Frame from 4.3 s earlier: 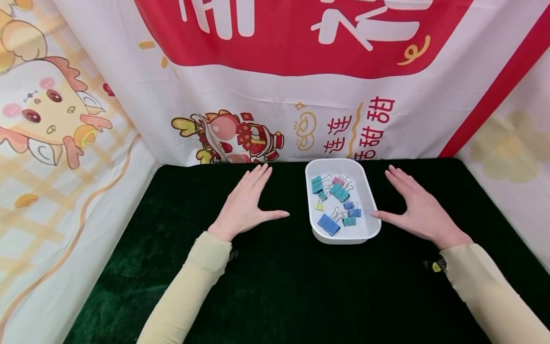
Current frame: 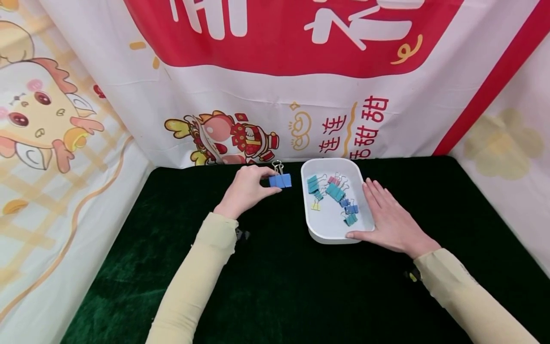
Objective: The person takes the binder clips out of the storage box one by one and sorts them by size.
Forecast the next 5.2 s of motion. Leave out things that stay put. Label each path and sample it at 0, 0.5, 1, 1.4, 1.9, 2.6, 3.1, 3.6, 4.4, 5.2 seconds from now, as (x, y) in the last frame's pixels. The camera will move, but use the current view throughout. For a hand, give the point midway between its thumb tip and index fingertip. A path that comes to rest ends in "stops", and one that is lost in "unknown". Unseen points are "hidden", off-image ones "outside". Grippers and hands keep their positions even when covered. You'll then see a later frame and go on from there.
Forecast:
large blue binder clip: (280, 181) (259, 182) (259, 187) stops
large teal binder clip: (313, 183) (313, 183) (313, 183) (313, 183) (313, 183) (313, 183) (313, 183) (313, 183) (313, 183) (318, 195)
left hand: (276, 183) (254, 184) (254, 188) (254, 188) (253, 187) (246, 179) (265, 174) (295, 177) (324, 173) (323, 185)

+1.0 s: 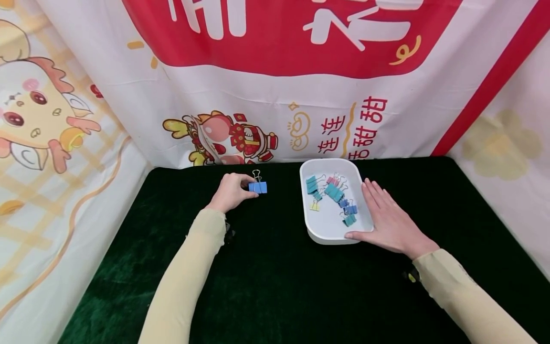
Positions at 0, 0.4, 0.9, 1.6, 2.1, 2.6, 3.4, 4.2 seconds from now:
large teal binder clip: (312, 184) (312, 184) (312, 184) (312, 184) (312, 184) (312, 184) (312, 184) (317, 195)
left hand: (253, 188) (253, 188) (252, 188) (245, 180) (264, 175) (294, 177) (322, 173) (322, 185)

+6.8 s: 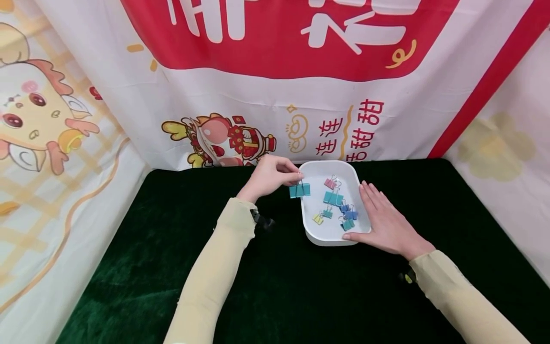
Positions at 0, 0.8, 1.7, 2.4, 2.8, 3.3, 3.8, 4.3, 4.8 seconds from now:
large teal binder clip: (300, 190) (259, 194) (224, 201) (231, 191) stops
left hand: (297, 176) (253, 178) (218, 187) (230, 177) (232, 176) (229, 173) (230, 156) (256, 157) (289, 170)

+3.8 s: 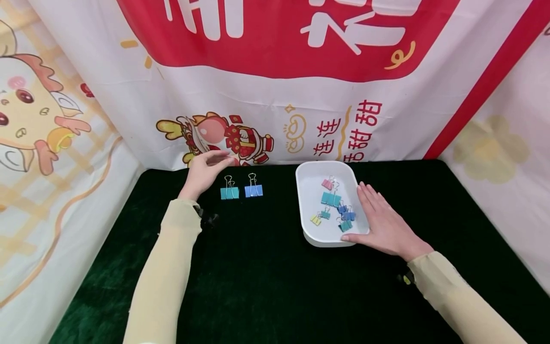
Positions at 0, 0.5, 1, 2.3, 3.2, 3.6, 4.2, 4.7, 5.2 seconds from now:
large teal binder clip: (331, 200) (331, 200) (331, 200) (331, 200) (335, 201) (337, 204) (339, 207) (341, 200) (337, 181)
left hand: (227, 157) (254, 158) (288, 171) (329, 187) (331, 197) (330, 204) (331, 209) (335, 208) (330, 187)

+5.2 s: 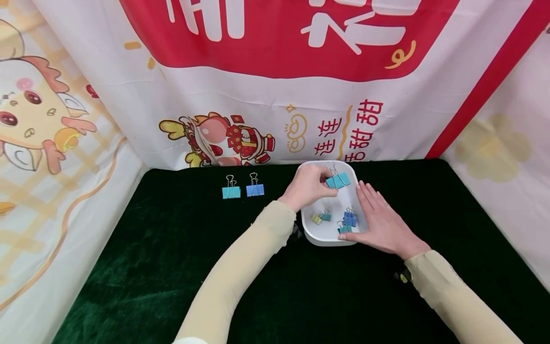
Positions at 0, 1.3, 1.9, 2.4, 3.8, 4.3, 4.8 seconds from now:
large teal binder clip: (338, 181) (281, 182) (236, 190) (206, 194) stops
left hand: (331, 187) (273, 183) (228, 192) (198, 195) (198, 189) (203, 172) (244, 174)

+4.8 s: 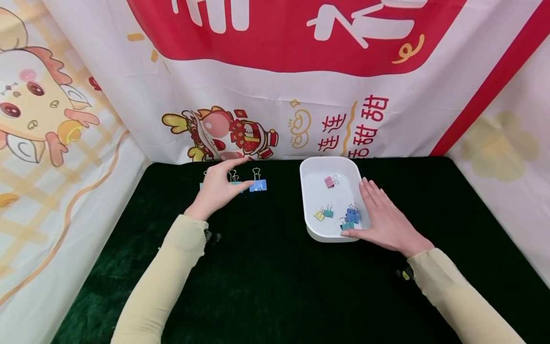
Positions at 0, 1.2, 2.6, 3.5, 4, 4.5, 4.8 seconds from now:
medium teal binder clip: (347, 226) (347, 226) (347, 225) (345, 210) (331, 191) (301, 187) (276, 186)
left hand: (247, 170) (346, 210) (343, 226) (343, 211) (330, 192) (297, 184) (273, 184)

